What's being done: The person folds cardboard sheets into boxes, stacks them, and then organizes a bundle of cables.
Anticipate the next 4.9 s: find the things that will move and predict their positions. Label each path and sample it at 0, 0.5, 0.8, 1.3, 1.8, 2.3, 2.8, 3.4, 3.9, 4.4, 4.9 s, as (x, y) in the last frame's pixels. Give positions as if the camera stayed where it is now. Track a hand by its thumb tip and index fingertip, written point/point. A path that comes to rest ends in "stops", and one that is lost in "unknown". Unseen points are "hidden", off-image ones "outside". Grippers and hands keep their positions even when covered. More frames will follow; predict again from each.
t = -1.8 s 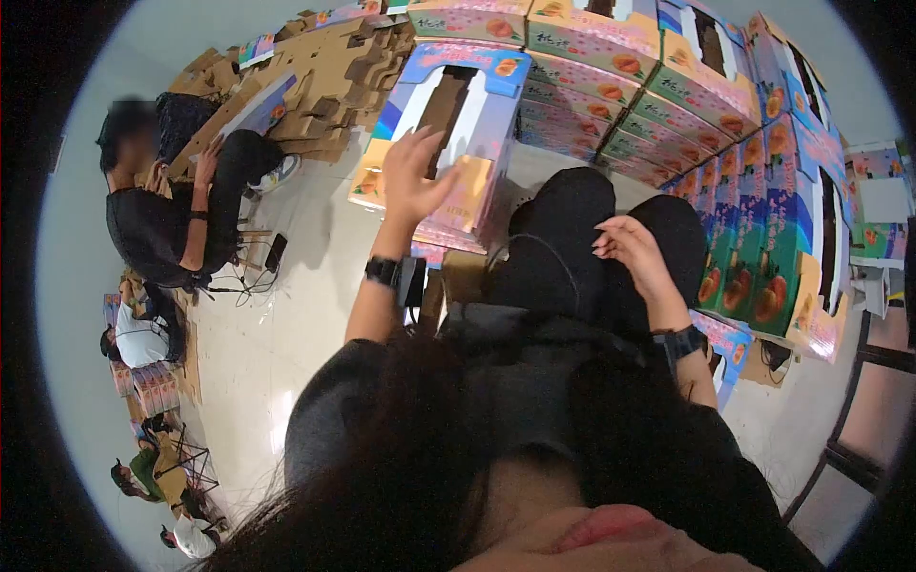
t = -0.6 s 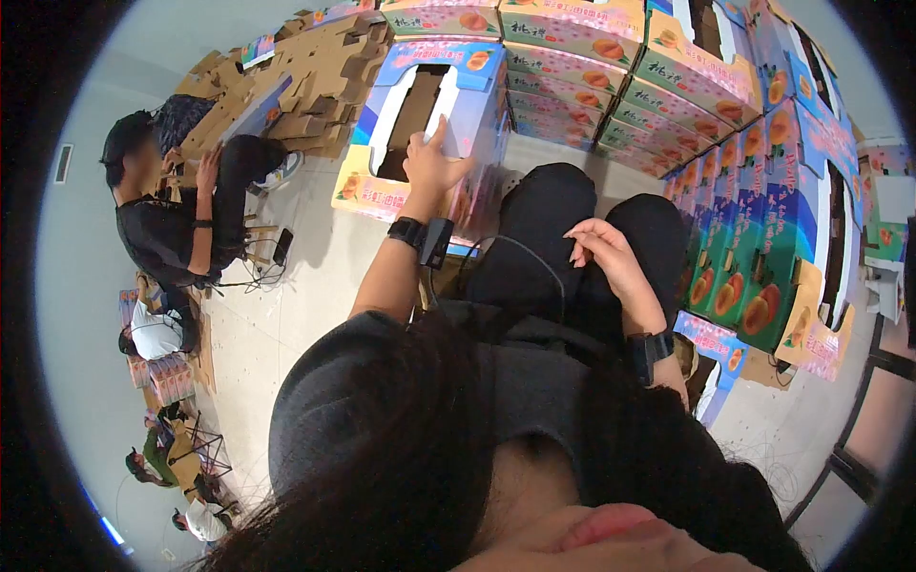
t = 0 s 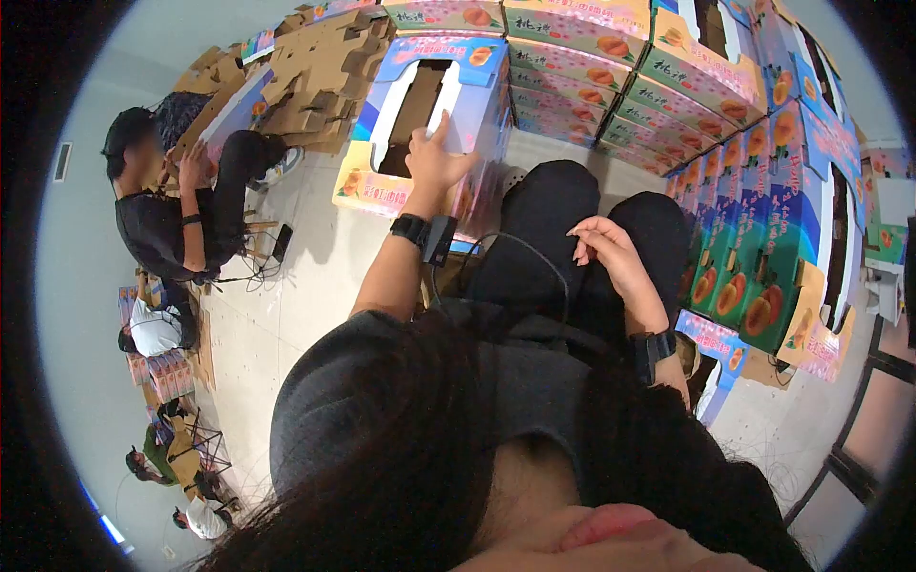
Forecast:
colorful cardboard peach box: (816, 246) (816, 246) (816, 246) (816, 246) (822, 238) (818, 243) (793, 257) (555, 64) (499, 70) (462, 106) (285, 212)
left hand: (476, 155)/(446, 114) (472, 156)/(444, 114) (473, 155)/(445, 113) (472, 137)/(441, 113) (480, 172)/(458, 119) (482, 175)/(460, 121) (572, 193)/(545, 86) (545, 265)/(406, 159) (420, 276)/(376, 172) (371, 285)/(320, 195) (254, 340)/(225, 294)
right hand: (584, 229)/(573, 232) (583, 230)/(575, 232) (583, 231)/(573, 233) (721, 331)/(721, 297) (807, 192)/(843, 184) (812, 219)/(852, 196) unknown

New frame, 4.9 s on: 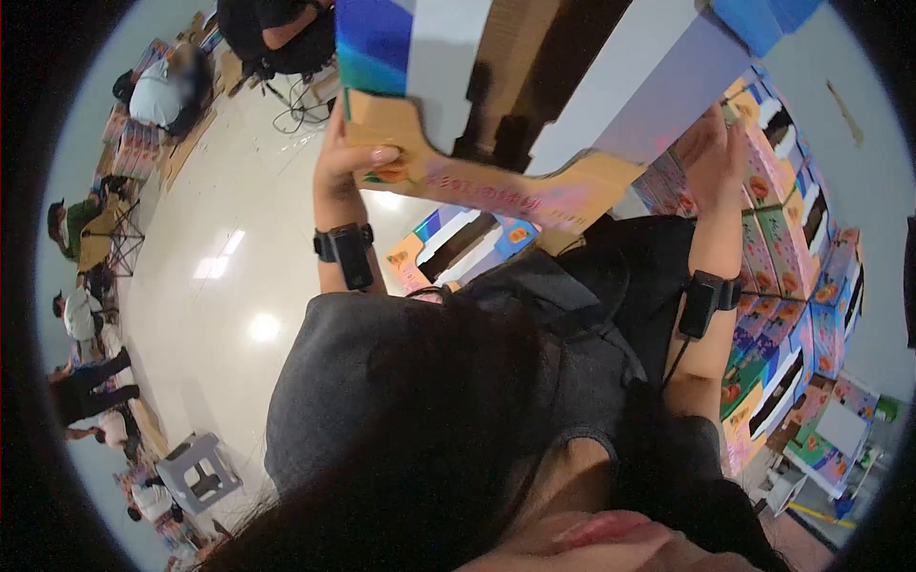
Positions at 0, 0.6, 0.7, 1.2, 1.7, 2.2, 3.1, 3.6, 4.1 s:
colorful cardboard peach box: (537, 79) (412, 162) (407, 164) (406, 228) (426, 253) (455, 245) (462, 241) stops
left hand: (385, 153)/(377, 78) (287, 204)/(298, 179) (266, 199)/(291, 196) (335, 274)/(348, 276) (362, 282)/(379, 280) (393, 264)/(404, 267) (399, 267)/(409, 269) (491, 265)/(480, 230) (487, 278)/(488, 232)
right hand: (727, 111)/(689, 79) (518, 124)/(522, 111) (501, 133)/(512, 122) (459, 201)/(491, 212) (553, 202)/(524, 210) (579, 231)/(546, 240) (583, 231)/(553, 238) (575, 237)/(555, 238) (576, 243)/(559, 240)

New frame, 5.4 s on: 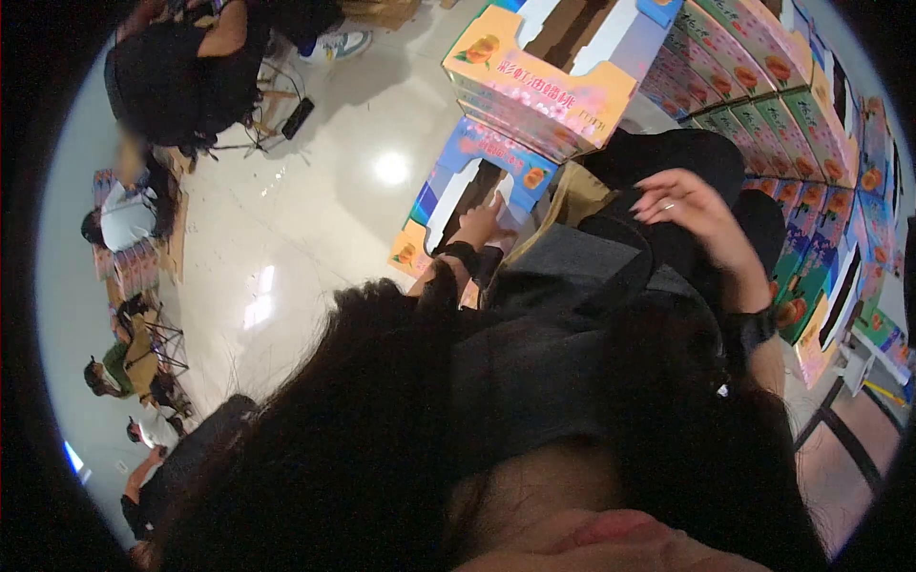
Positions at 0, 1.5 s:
colorful cardboard peach box: (469, 204) (598, 184)
left hand: (514, 236)/(499, 193) (657, 103)/(660, 47)
right hand: (667, 200)/(645, 185) (818, 252)/(849, 248)

